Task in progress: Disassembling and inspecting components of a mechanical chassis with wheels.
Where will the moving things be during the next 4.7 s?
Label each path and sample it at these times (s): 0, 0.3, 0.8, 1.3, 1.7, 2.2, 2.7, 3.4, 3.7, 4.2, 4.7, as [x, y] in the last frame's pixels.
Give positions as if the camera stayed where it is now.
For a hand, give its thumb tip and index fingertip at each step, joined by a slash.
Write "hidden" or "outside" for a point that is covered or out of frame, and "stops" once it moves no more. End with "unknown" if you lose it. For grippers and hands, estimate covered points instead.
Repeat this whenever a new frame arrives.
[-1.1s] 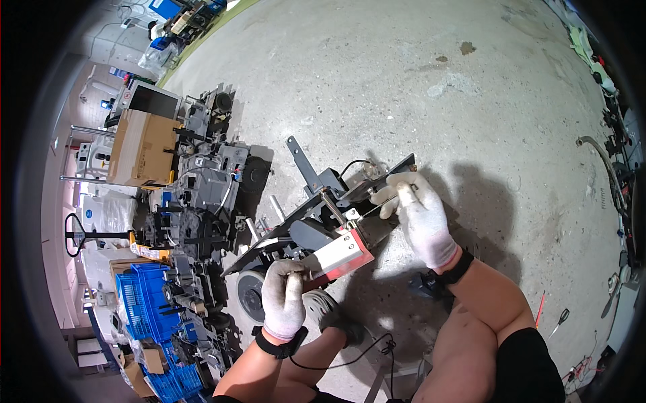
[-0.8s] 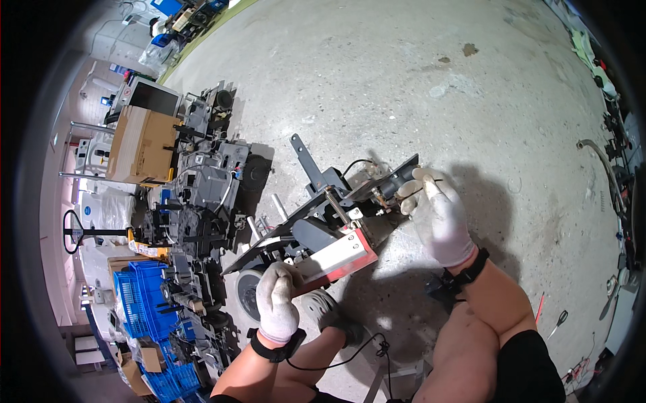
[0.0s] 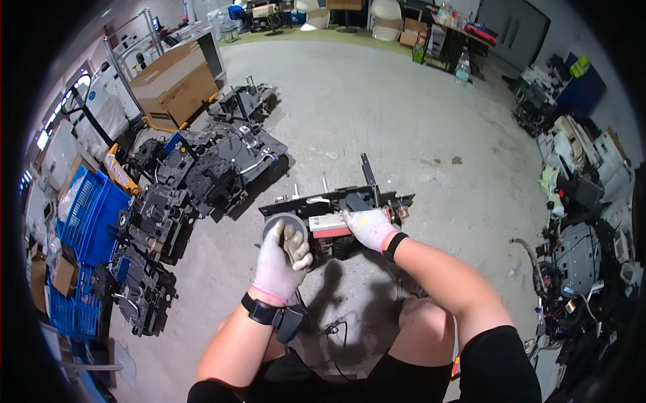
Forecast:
metal bracket with red rubber strip: [336, 225] [340, 214] [339, 212] [334, 208] [358, 212] [362, 217] [368, 222] [362, 240] [349, 237] [376, 212] [520, 235]
left hand: [281, 219]/[286, 235] [265, 231]/[272, 245] [259, 216]/[267, 225] [258, 213]/[270, 222] [306, 208]/[317, 207] [318, 216]/[325, 210] [314, 211]/[324, 214] [316, 211]/[344, 216] [329, 217]/[348, 216] [284, 205]/[319, 208] [290, 203]/[320, 209]
right hand: [352, 229]/[349, 213] [376, 219]/[379, 211] [367, 214]/[372, 209] [370, 211]/[365, 201] [396, 234]/[395, 246] [411, 228]/[401, 238] [424, 226]/[404, 239] [368, 260]/[364, 265] [356, 262]/[350, 270] [384, 242]/[379, 243] [516, 266]/[505, 273]

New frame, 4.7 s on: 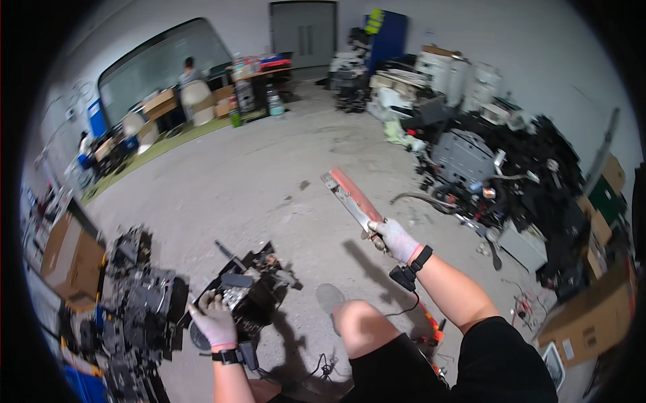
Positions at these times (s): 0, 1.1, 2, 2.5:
left hand: [187, 303]/[206, 295] [226, 300]/[243, 301] [212, 302]/[227, 296] [199, 311]/[215, 302]
right hand: [370, 224]/[368, 236] [518, 380]/[517, 382] [478, 374]/[475, 376] [471, 230]/[461, 242]

